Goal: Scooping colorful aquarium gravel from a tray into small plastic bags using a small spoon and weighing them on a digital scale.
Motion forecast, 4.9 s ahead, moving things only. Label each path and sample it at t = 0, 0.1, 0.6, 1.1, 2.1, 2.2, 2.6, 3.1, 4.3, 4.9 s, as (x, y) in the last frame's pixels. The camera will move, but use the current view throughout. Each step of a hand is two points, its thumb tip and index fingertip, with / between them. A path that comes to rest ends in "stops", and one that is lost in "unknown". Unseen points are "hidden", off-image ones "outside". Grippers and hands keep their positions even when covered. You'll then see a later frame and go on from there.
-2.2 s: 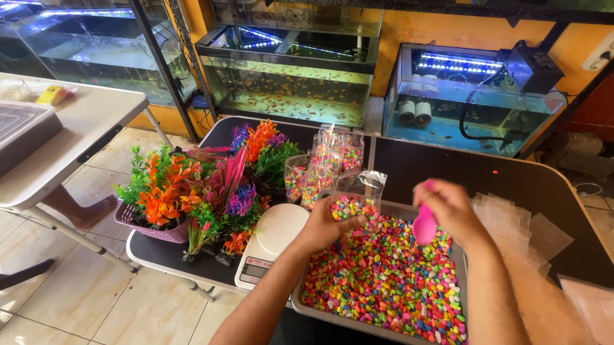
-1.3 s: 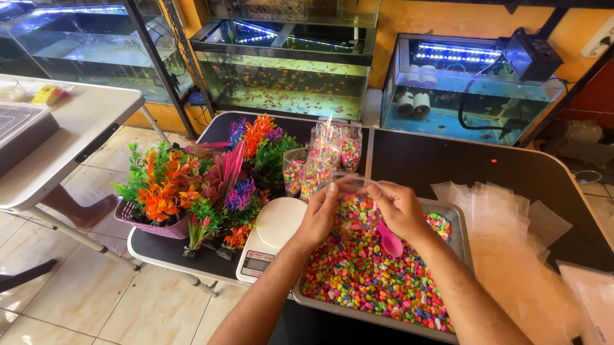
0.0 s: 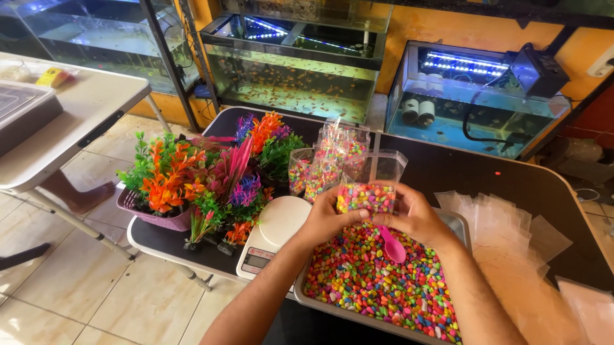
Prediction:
small clear plastic bag of colorful gravel: (368, 192) (369, 192) (370, 195) (355, 196) (289, 183) (285, 188) (293, 204) (291, 206) stops
left hand: (368, 213)/(363, 195) (367, 209)/(363, 190) (379, 229)/(364, 175) (372, 218)/(362, 186) (309, 201)/(293, 178) (305, 206)/(289, 183) (310, 221)/(296, 194) (309, 222)/(291, 183) (305, 226)/(271, 173) (269, 210)/(262, 171)
right hand: (372, 221)/(372, 182) (373, 220)/(372, 187) (373, 215)/(374, 186) (367, 211)/(371, 179) (397, 186)/(390, 195) (392, 189)/(384, 200) (390, 192)/(383, 204) (388, 194)/(384, 206) (387, 198)/(383, 208) (386, 205)/(383, 214)

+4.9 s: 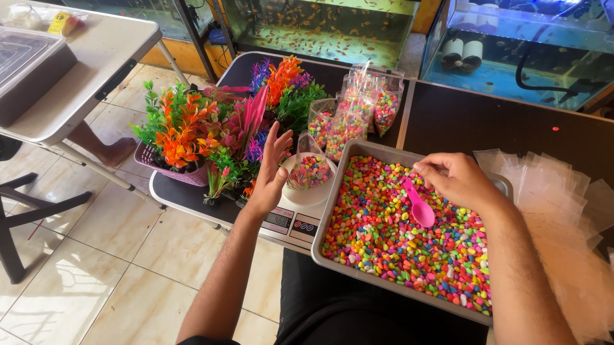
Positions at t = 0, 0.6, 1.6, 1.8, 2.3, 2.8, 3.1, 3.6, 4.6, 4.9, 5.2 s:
small clear plastic bag of colorful gravel: (309, 170) (311, 168) (380, 152) (379, 151) (379, 151) (379, 153) (393, 163) (397, 169) (394, 167) stops
small pink plastic spoon: (419, 205) (419, 206) (429, 169) (417, 173) (416, 186) (401, 214) (431, 182) (423, 143) (428, 142) (423, 141) (461, 172)
left hand: (283, 169)/(277, 125) (324, 197)/(299, 144) (405, 174)/(384, 147) (404, 173)/(382, 144) (402, 174)/(381, 144) (401, 174)/(380, 145) (405, 196)/(388, 161) (410, 202)/(399, 168) (404, 199)/(399, 160) (408, 195)/(400, 158) (405, 186)/(395, 160)
right hand: (416, 166)/(412, 175) (405, 200)/(417, 199) (429, 154)/(423, 157) (413, 169)/(408, 176) (420, 167)/(418, 177) (402, 192)/(402, 203) (450, 154)/(438, 159) (451, 135)/(438, 131) (456, 137)/(444, 132) (453, 144)/(440, 139) (473, 134)/(458, 147)

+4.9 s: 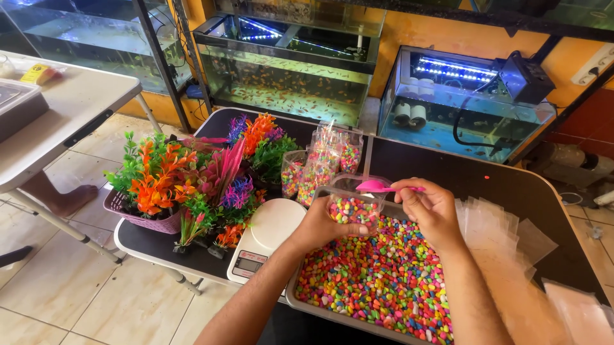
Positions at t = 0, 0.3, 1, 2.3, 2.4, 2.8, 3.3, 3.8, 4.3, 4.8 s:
small clear plastic bag of colorful gravel: (353, 207) (356, 205) (358, 214) (360, 204) (349, 194) (281, 190) (282, 204) stops
small pink plastic spoon: (381, 187) (414, 213) hidden (375, 235) stops
left hand: (372, 234)/(363, 202) (369, 226)/(359, 204) (361, 202)/(365, 204) (368, 230)/(358, 207) (356, 221)/(344, 202) (298, 212)/(279, 180) (298, 225)/(286, 193) (296, 225)/(281, 189) (301, 233)/(280, 183) (298, 231)/(262, 173)
right hand: (404, 189)/(394, 185) (419, 181)/(409, 192) (353, 235)/(349, 194) (389, 185)/(384, 187) (401, 181)/(395, 181) (381, 196)/(378, 194) (379, 200)/(376, 200) (378, 202)/(377, 201) (376, 205)/(375, 203) (375, 209)/(374, 206)

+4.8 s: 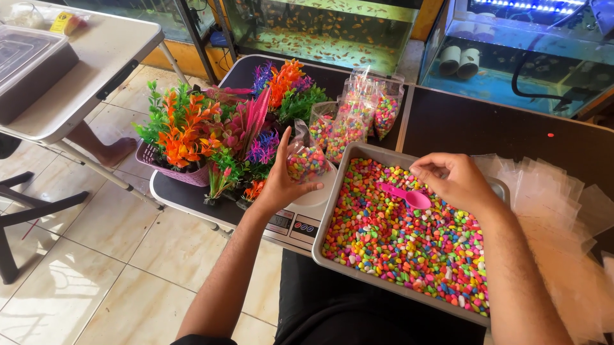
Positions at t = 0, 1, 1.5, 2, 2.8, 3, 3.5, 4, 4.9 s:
small clear plastic bag of colorful gravel: (307, 160) (311, 165) (311, 165) (310, 166) (312, 157) (330, 143) (442, 133) (427, 138) (432, 133)
left hand: (325, 189)/(288, 127) (321, 184)/(297, 133) (326, 185)/(301, 134) (324, 190)/(289, 130) (297, 135)/(303, 141) (315, 120)/(320, 125) (438, 175)/(425, 105) (424, 165)/(425, 137) (426, 160)/(423, 134)
right hand: (413, 169)/(412, 166) (409, 178)/(406, 175) (409, 181)/(405, 177) (410, 181)/(405, 176) (407, 183)/(402, 177) (384, 194)/(390, 156) (430, 160)/(442, 133) (425, 159)/(430, 131) (433, 149)/(440, 124)

